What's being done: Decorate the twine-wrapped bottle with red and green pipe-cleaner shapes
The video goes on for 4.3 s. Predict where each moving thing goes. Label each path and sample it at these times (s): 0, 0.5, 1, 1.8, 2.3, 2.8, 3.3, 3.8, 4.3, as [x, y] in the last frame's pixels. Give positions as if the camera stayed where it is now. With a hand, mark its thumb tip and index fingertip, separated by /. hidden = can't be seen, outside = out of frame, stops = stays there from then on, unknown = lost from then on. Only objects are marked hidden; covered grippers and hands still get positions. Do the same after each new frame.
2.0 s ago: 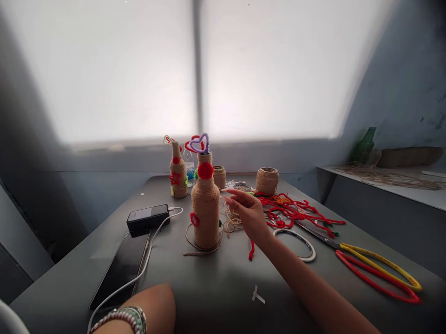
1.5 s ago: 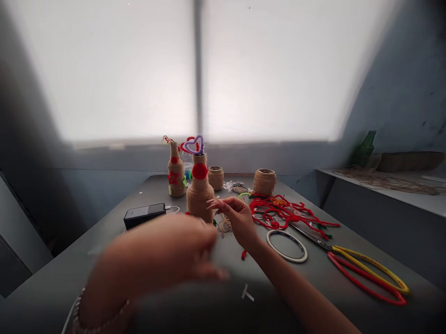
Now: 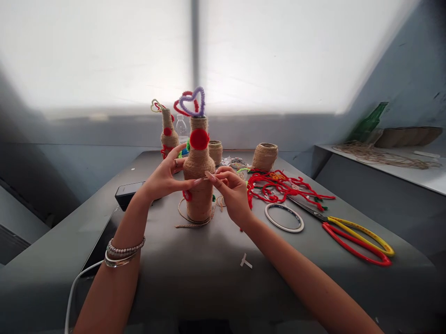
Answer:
left hand: [201, 183]/[194, 142] [201, 183]/[191, 147] [200, 183]/[190, 147] [200, 183]/[190, 147] [199, 183]/[190, 147] [205, 184]/[187, 139] [207, 181]/[188, 139] [199, 185]/[190, 140] [200, 185]/[183, 136]
right hand: [210, 177]/[210, 181] [208, 177]/[211, 178] [199, 187]/[211, 149] [202, 176]/[207, 150] [210, 170]/[208, 147] [200, 181]/[209, 148] [210, 173]/[209, 146] [218, 171]/[218, 153] [206, 185]/[210, 188]

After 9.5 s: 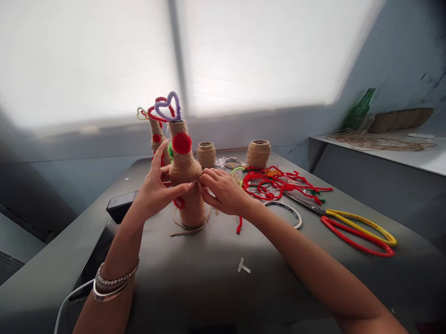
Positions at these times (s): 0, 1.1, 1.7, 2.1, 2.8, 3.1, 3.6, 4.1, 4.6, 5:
right hand: [200, 188]/[200, 191] [200, 187]/[200, 191] [200, 187]/[202, 192] [196, 191]/[201, 191] [197, 191]/[201, 192] [193, 190]/[201, 191] [191, 190]/[199, 191] [197, 186]/[202, 189] [199, 188]/[205, 186] [207, 179]/[210, 181]

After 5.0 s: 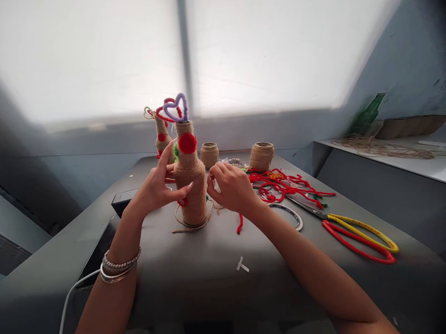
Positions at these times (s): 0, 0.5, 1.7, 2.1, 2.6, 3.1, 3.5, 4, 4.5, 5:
small white tape strip: [240, 263] [240, 263] [240, 263] [240, 263] [240, 263] [240, 263] [236, 254] [204, 172] [199, 183] [200, 181]
left hand: [192, 187]/[176, 140] [197, 183]/[173, 140] [196, 187]/[175, 142] [197, 188]/[176, 141] [189, 177]/[173, 141] [142, 159]/[139, 151] [146, 156]/[144, 153] [170, 164]/[161, 166] [196, 187]/[191, 199] [195, 183]/[190, 200]
right hand: [210, 178]/[212, 181] [233, 176]/[235, 182] [227, 191]/[224, 191] [267, 179]/[264, 181] [264, 201]/[271, 207] [234, 280]/[241, 266] [236, 253]/[246, 260] [205, 174]/[212, 181] [203, 184]/[207, 191] [205, 185]/[208, 192]

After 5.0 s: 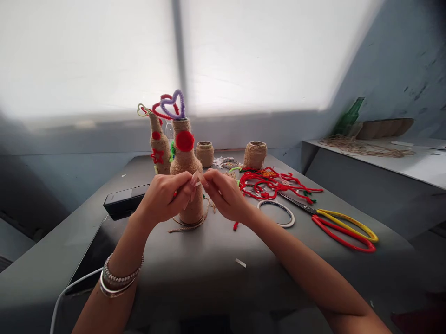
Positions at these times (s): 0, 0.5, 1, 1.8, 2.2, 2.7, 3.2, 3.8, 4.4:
left hand: [193, 181]/[188, 198] [186, 179]/[167, 146] [198, 188]/[177, 139] [192, 186]/[174, 139] [193, 186]/[172, 137] [192, 186]/[170, 138] [192, 187]/[169, 139] [192, 186]/[178, 143] [194, 188]/[179, 142]
right hand: [203, 183]/[206, 190] [204, 181]/[204, 186] [204, 180]/[201, 185] [205, 179]/[202, 185] [204, 180]/[202, 185] [203, 180]/[202, 180] [192, 181]/[190, 156] [193, 177]/[189, 162] [194, 180]/[190, 155]

